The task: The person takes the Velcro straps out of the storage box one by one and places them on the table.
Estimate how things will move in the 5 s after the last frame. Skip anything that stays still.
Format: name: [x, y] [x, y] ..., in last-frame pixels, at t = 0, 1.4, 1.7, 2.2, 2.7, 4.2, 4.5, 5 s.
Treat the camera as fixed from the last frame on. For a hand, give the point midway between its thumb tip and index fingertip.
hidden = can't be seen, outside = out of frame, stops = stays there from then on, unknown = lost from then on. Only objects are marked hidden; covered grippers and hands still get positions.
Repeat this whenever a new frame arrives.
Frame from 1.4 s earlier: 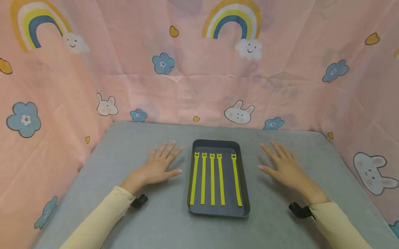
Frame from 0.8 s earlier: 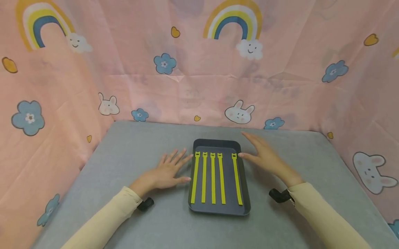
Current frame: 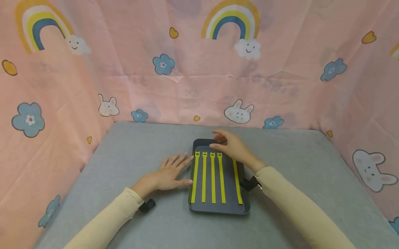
yellow Velcro strap: [195, 177] [195, 177] [195, 177] [195, 177] [196, 177] [195, 175] [196, 174] [198, 169]
right hand: [217, 138] [203, 150] [202, 151] [202, 153] [201, 154] [201, 151] [201, 148] [203, 142]

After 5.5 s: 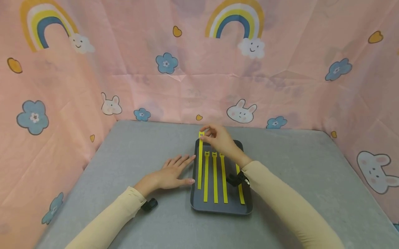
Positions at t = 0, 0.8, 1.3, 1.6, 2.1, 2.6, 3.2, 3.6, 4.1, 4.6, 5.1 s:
yellow Velcro strap: [201, 160] [206, 147] [228, 143] [242, 144] [260, 150] [266, 164] [261, 179] [260, 180] [259, 181] [257, 185] [257, 184]
right hand: [206, 135] [214, 121] [238, 116] [252, 116] [268, 122] [271, 136] [264, 149] [262, 151] [260, 153] [257, 158] [257, 158]

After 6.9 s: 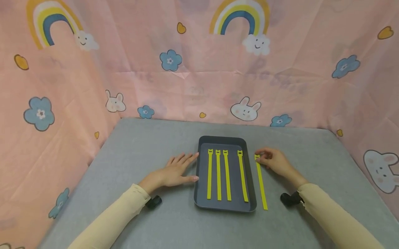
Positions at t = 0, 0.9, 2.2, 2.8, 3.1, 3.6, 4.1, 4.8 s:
right hand: [261, 157] [257, 141] [220, 140] [216, 145] [215, 148] [215, 152] stops

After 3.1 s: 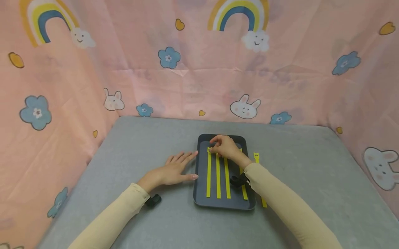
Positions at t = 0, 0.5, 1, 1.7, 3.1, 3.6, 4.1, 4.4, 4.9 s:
yellow Velcro strap: [209, 172] [209, 172] [209, 172] [209, 172] [209, 172] [208, 171] [209, 168] [209, 167] [208, 164]
right hand: [215, 146] [214, 150] [215, 149] [215, 150] [215, 149] [215, 147] [215, 144] [215, 142] [214, 138]

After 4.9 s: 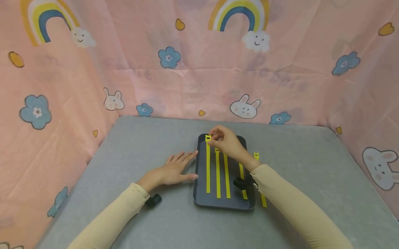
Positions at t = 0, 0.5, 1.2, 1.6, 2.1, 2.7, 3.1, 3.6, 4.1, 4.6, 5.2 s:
yellow Velcro strap: [208, 164] [208, 159] [217, 143] [228, 138] [247, 135] [270, 143] [281, 151] [288, 165] [288, 174] [283, 179] [276, 181]
right hand: [214, 138] [214, 134] [226, 120] [240, 114] [260, 111] [282, 119] [294, 127] [300, 141] [299, 150] [292, 152] [279, 153]

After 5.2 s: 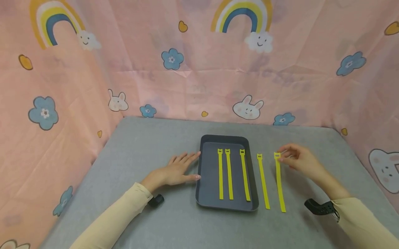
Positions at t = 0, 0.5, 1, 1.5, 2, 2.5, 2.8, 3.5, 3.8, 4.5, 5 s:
right hand: [282, 154] [278, 156] [277, 157] [276, 157] [277, 157] [276, 157] [276, 157] [275, 154] [271, 148] [243, 140] [232, 140]

